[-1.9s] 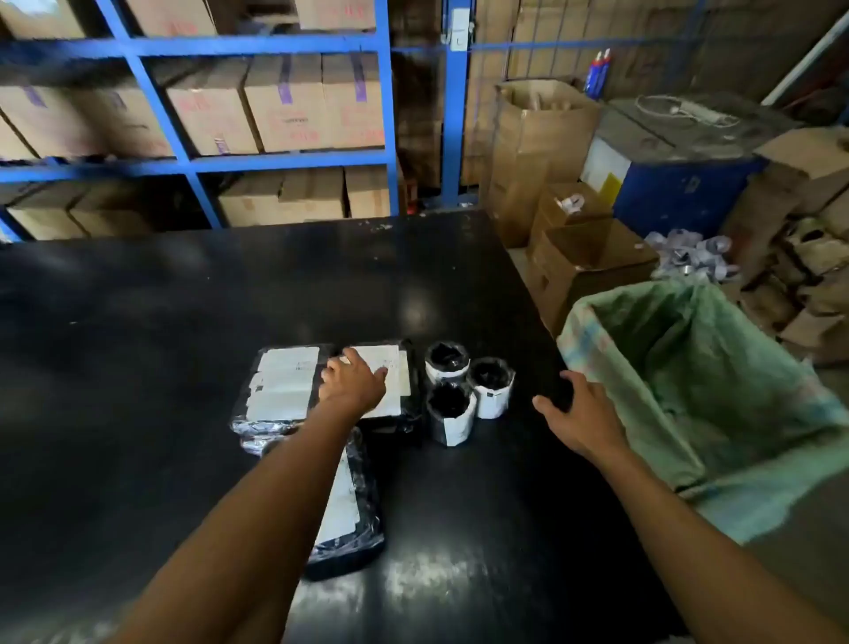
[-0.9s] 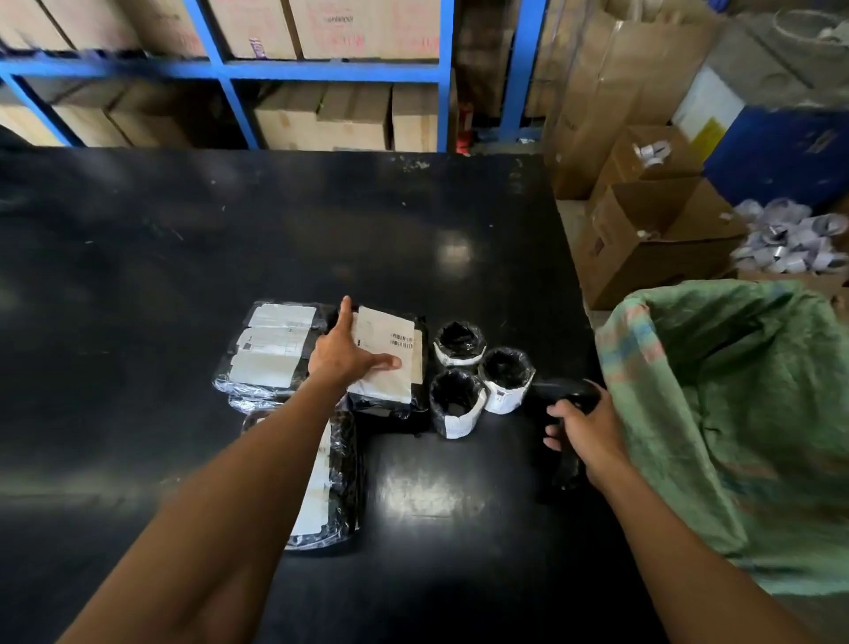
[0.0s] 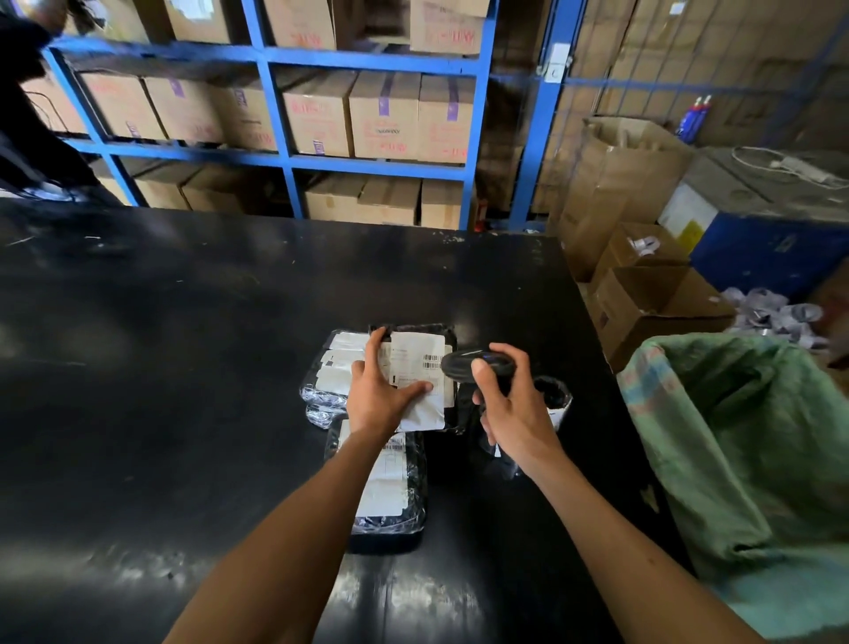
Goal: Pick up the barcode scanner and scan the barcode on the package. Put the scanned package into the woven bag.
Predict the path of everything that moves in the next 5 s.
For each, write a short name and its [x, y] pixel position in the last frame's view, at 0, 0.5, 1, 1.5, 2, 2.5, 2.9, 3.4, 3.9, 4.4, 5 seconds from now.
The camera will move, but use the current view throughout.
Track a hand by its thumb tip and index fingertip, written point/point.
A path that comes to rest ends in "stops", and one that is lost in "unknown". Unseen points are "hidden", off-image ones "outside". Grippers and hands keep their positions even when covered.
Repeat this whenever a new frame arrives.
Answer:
black barcode scanner: [483, 378] [492, 377] [494, 368] [498, 373] [504, 518] [498, 507] stops
black package with white label: [413, 378] [420, 375] [420, 370] [415, 371] [416, 387] [531, 380] [726, 377] [685, 436] [643, 448] [664, 444] [664, 444]
left hand: [433, 386]/[386, 330] [439, 381]/[392, 325] [439, 376]/[392, 320] [436, 375]/[386, 320] [431, 387]/[374, 342] [536, 371]/[489, 335] [699, 339]/[659, 325] [692, 359]/[655, 336] [680, 363]/[651, 336] [688, 362]/[652, 340] [441, 389]/[405, 368]
right hand: [476, 362]/[484, 347] [482, 358]/[494, 347] [486, 349]/[499, 337] [494, 354]/[506, 347] [491, 508]/[516, 479] [588, 390]/[585, 377] [737, 370]/[752, 347] [700, 422]/[707, 411] [651, 438]/[660, 427] [703, 394]/[718, 385] [548, 409]/[544, 401]

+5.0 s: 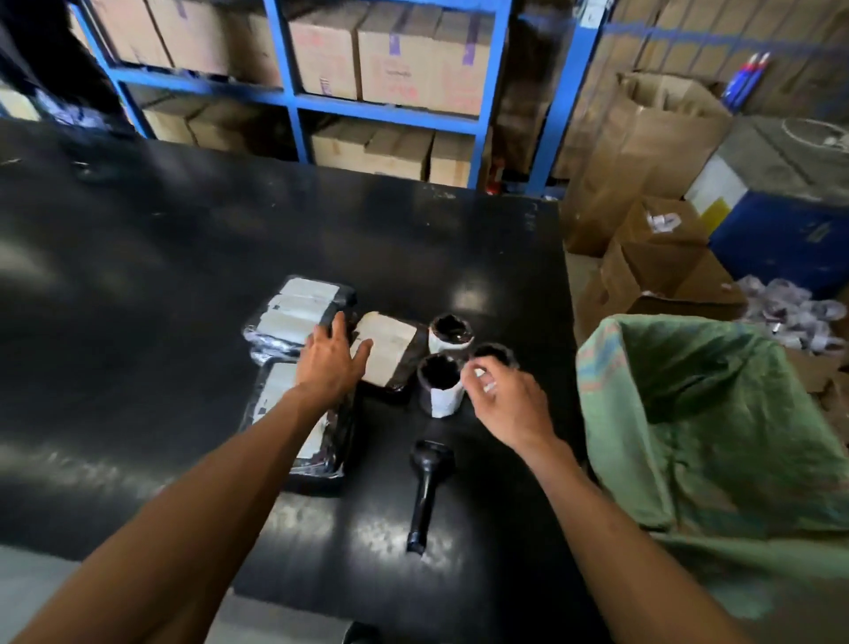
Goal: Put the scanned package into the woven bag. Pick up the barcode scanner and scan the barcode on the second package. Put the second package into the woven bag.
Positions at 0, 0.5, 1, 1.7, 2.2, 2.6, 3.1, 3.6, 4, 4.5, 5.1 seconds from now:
black barcode scanner: [426, 486] [431, 484] [399, 413] [362, 379] [423, 476] stops
black package with white label: [300, 418] [299, 414] [297, 400] [271, 376] [268, 376] [363, 380] [657, 377] [675, 481] [621, 502] [636, 500] [636, 500]
left hand: [368, 342]/[337, 318] [319, 414]/[256, 358] [321, 406]/[261, 347] [308, 378]/[235, 322] [298, 368]/[221, 333] [390, 385]/[327, 323] [638, 362]/[601, 314] [660, 362]/[625, 330] [657, 361]/[628, 324] [650, 359]/[623, 323] [369, 347]/[343, 326]
right hand: [464, 372]/[467, 365] [414, 487]/[447, 462] [379, 387]/[391, 384] [346, 346]/[358, 338] [404, 463]/[429, 438] [433, 455]/[464, 430] [673, 363]/[696, 345] [673, 463]/[676, 449] [626, 494]/[634, 480] [648, 408]/[671, 403] [459, 364]/[464, 360]

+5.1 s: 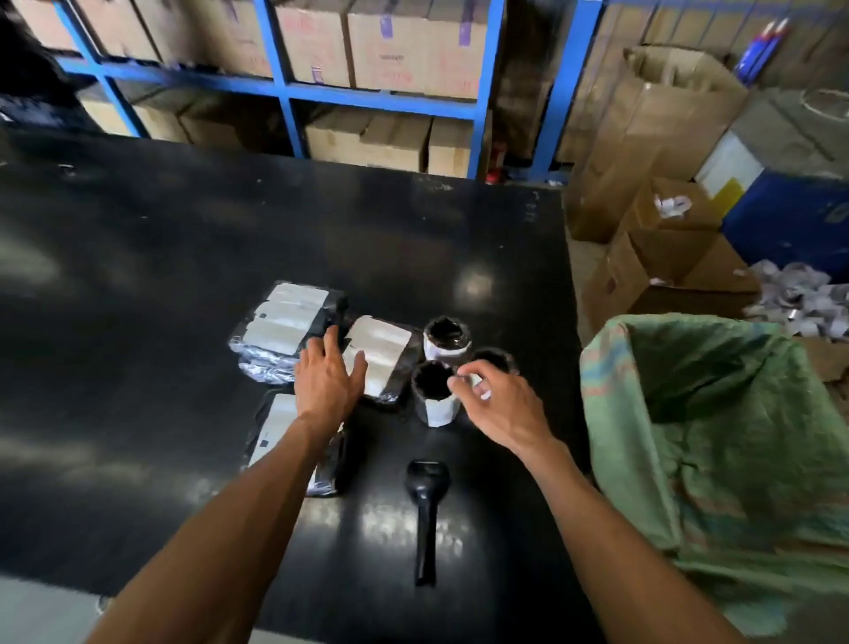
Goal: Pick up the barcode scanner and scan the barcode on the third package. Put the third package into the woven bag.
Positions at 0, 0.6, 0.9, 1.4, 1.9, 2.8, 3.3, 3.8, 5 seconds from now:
black barcode scanner: [426, 511] [424, 500] [384, 446] [368, 436] [413, 484] [423, 472] stops
black package with white label: [295, 445] [309, 443] [314, 443] [307, 436] [289, 427] [664, 390] [642, 436] [609, 434] hidden
left hand: [358, 358]/[330, 336] [324, 440]/[281, 391] [331, 445]/[283, 388] [325, 439]/[268, 383] [306, 420]/[246, 384] [665, 353]/[622, 308] [659, 342]/[614, 326] [654, 351]/[621, 320] [376, 358]/[350, 319]
right hand: [452, 379]/[458, 372] [405, 488]/[421, 459] [367, 416]/[377, 404] [340, 396]/[361, 395] [393, 470]/[415, 444] [719, 373]/[727, 364] [684, 413]/[687, 408] [639, 409]/[646, 411] [398, 445]/[430, 413]

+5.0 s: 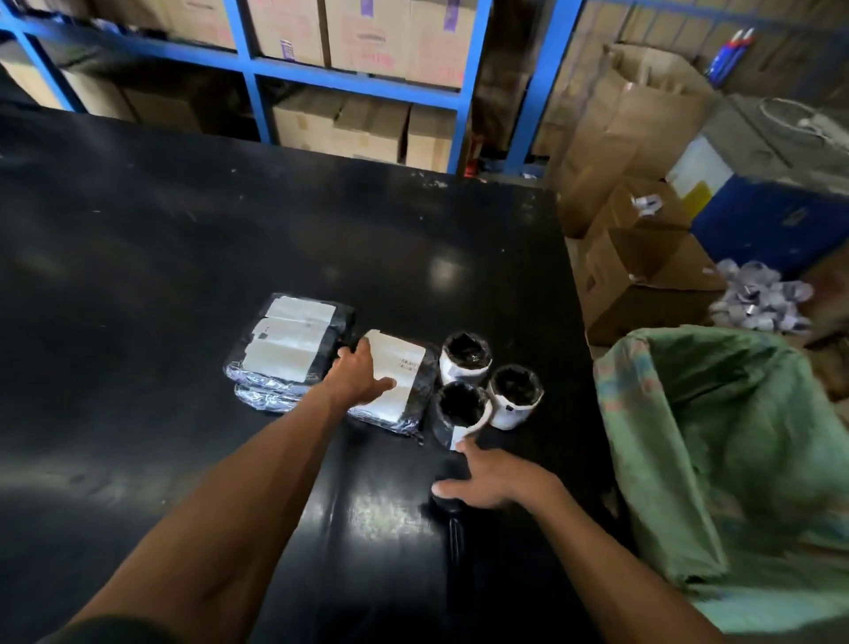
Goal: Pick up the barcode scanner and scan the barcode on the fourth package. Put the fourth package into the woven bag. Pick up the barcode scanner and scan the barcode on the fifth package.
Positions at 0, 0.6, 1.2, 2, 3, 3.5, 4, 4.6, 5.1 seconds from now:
black barcode scanner: [455, 531] [467, 513] [465, 430] [447, 527] stops
black package with white label: [394, 380] [395, 399] [381, 426] [346, 430] [806, 455] [671, 510] [672, 514] [689, 522] [689, 522]
left hand: [395, 381]/[361, 337] [420, 410]/[370, 350] [411, 430]/[363, 364] [377, 425]/[313, 366] [783, 437]/[732, 372] [708, 405]/[647, 374] [689, 408]/[647, 370] [665, 386]/[627, 354] [357, 330]/[315, 303]
right hand: [436, 484]/[458, 440] [441, 504]/[460, 472] [465, 387]/[470, 387] [427, 512]/[457, 478] [796, 425]/[789, 413] [668, 483]/[664, 470] [631, 529]/[674, 479] [682, 388]/[698, 379] [503, 400]/[513, 362]

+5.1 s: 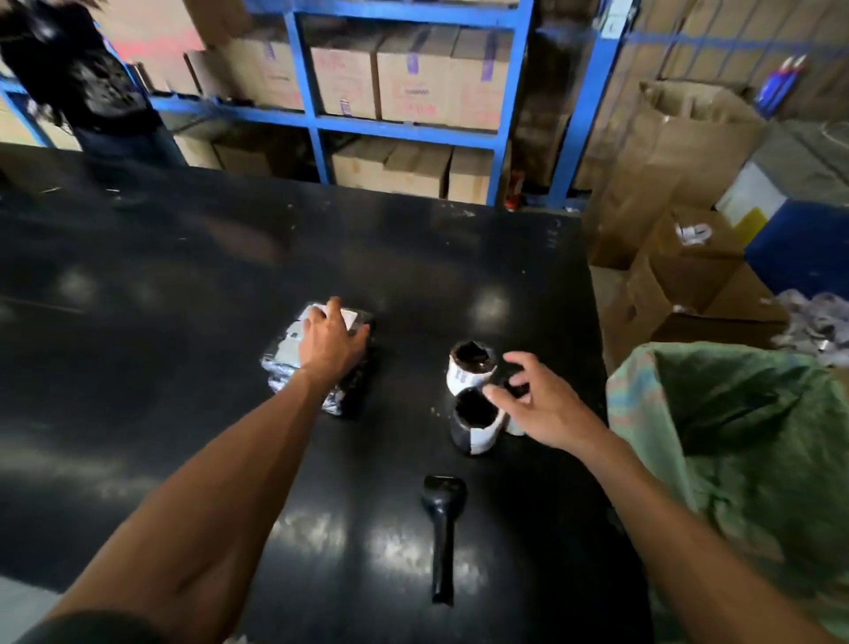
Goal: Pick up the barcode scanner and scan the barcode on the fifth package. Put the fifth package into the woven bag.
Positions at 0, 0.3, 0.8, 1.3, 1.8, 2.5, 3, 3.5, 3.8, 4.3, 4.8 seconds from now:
black barcode scanner: [443, 527] [443, 527] [441, 523] [421, 422] [411, 393] [398, 473] [392, 478] stops
black package with white label: [316, 343] [327, 339] [327, 345] [330, 374] [339, 392] [296, 379] [390, 379] [750, 403] [743, 440] [661, 440] [704, 433]
left hand: [366, 327]/[334, 304] [323, 343]/[280, 317] [333, 356]/[294, 306] [341, 380]/[299, 333] [351, 395]/[308, 351] [305, 379]/[260, 337] [405, 382]/[366, 336] [724, 365]/[663, 328] [700, 384]/[650, 354] [678, 387]/[643, 349] [695, 393]/[656, 351]
right hand: [486, 388]/[502, 359] [401, 458]/[432, 416] [419, 516]/[463, 472] [411, 405]/[415, 382] [398, 352]/[411, 354] [380, 457]/[412, 433] [456, 372]/[469, 363] [773, 396]/[780, 390] [767, 428]/[774, 420] [671, 418]/[678, 417] [697, 395]/[721, 389]

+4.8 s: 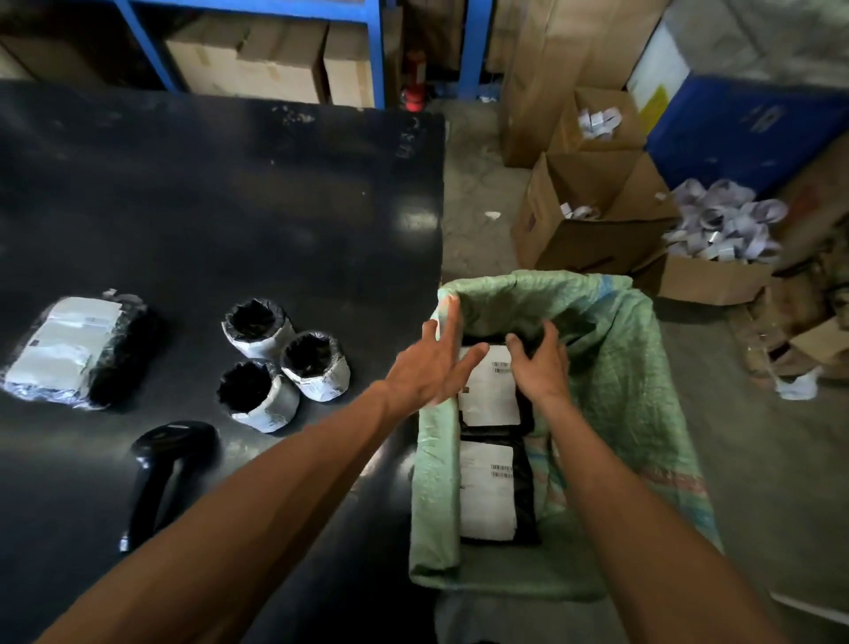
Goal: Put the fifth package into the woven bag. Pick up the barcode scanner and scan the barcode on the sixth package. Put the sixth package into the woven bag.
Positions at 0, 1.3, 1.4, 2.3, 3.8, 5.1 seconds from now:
black barcode scanner: [159, 474] [159, 474] [158, 485] [119, 407] [200, 498] [200, 498]
black package with white label: [73, 348] [83, 346] [89, 346] [54, 375] [107, 357] [497, 482]
left hand: [483, 344]/[453, 294] [73, 347]/[30, 311] [83, 348]/[41, 304] [65, 389]/outside [107, 376]/[41, 288] [495, 365]/[455, 322]
right hand: [511, 335]/[544, 321] [89, 469]/[168, 402] [108, 473]/[168, 407] [68, 401]/[93, 360] [173, 382]/[217, 363] [512, 457]/[520, 474]

